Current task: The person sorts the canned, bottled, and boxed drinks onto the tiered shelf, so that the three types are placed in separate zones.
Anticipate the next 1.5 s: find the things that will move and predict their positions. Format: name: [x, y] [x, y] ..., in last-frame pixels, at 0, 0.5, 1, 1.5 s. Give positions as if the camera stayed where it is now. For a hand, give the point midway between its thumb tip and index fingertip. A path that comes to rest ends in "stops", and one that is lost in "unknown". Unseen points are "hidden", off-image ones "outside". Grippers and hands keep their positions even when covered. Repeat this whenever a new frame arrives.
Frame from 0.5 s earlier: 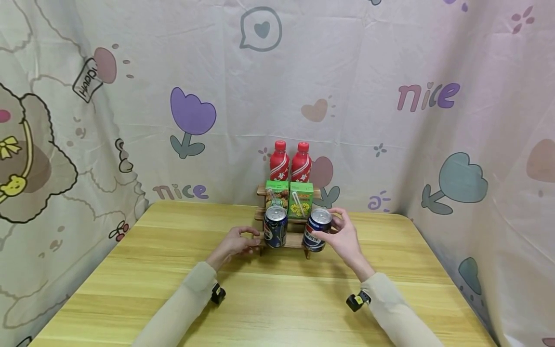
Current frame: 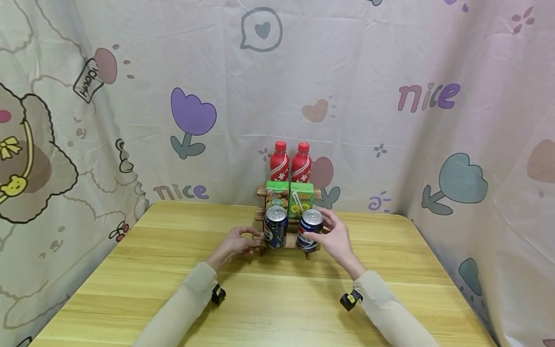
right hand: [305, 223] [296, 221] stops

